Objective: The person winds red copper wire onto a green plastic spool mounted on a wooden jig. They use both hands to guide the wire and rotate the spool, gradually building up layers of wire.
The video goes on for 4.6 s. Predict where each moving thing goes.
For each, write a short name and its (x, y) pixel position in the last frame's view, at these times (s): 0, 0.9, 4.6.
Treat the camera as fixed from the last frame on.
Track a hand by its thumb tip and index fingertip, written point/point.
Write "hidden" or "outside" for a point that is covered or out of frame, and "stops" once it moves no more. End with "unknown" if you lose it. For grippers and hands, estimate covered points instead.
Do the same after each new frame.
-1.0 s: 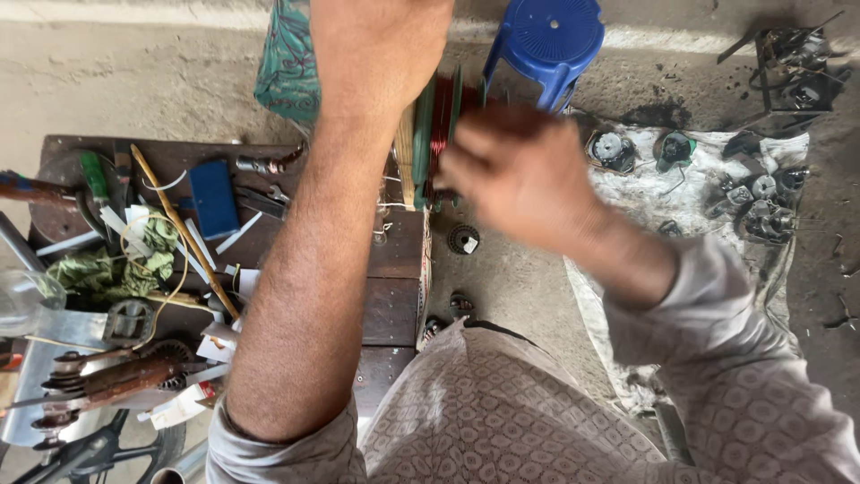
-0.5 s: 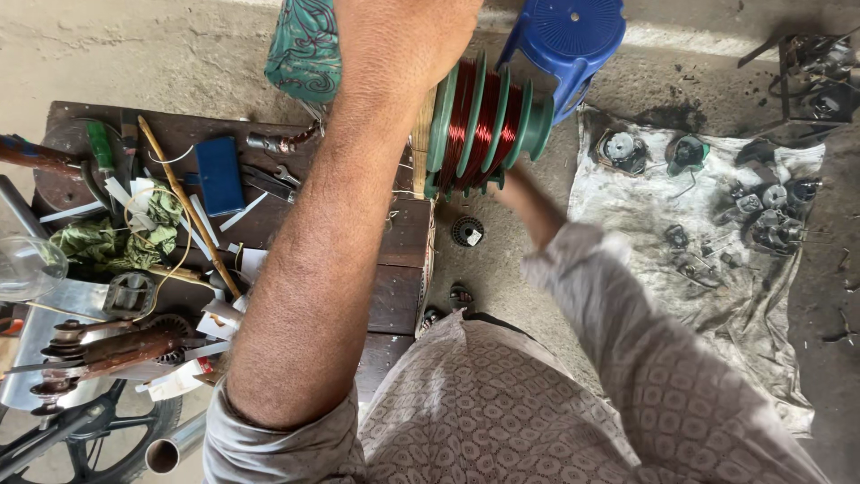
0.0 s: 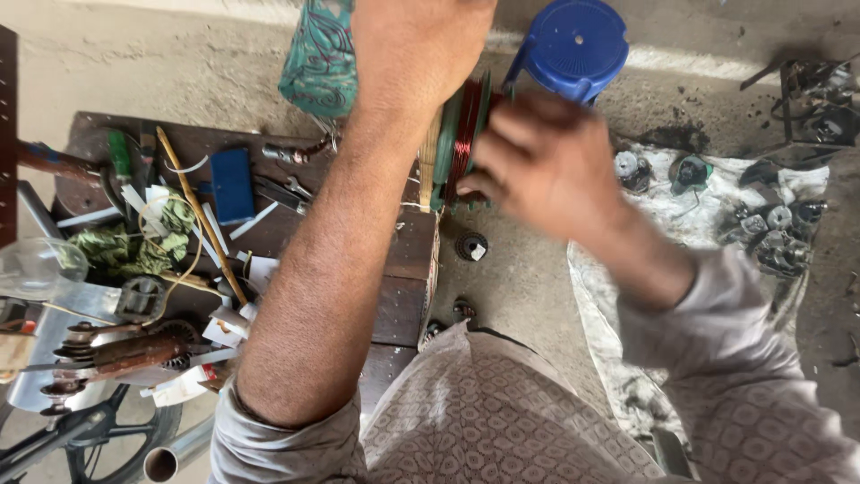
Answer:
red copper wire: (464, 147) (484, 152) (497, 150)
left hand: outside outside (516, 0)/(491, 3)
right hand: (456, 174)/(493, 155) (510, 208)/(516, 220) (463, 240)/(468, 250)

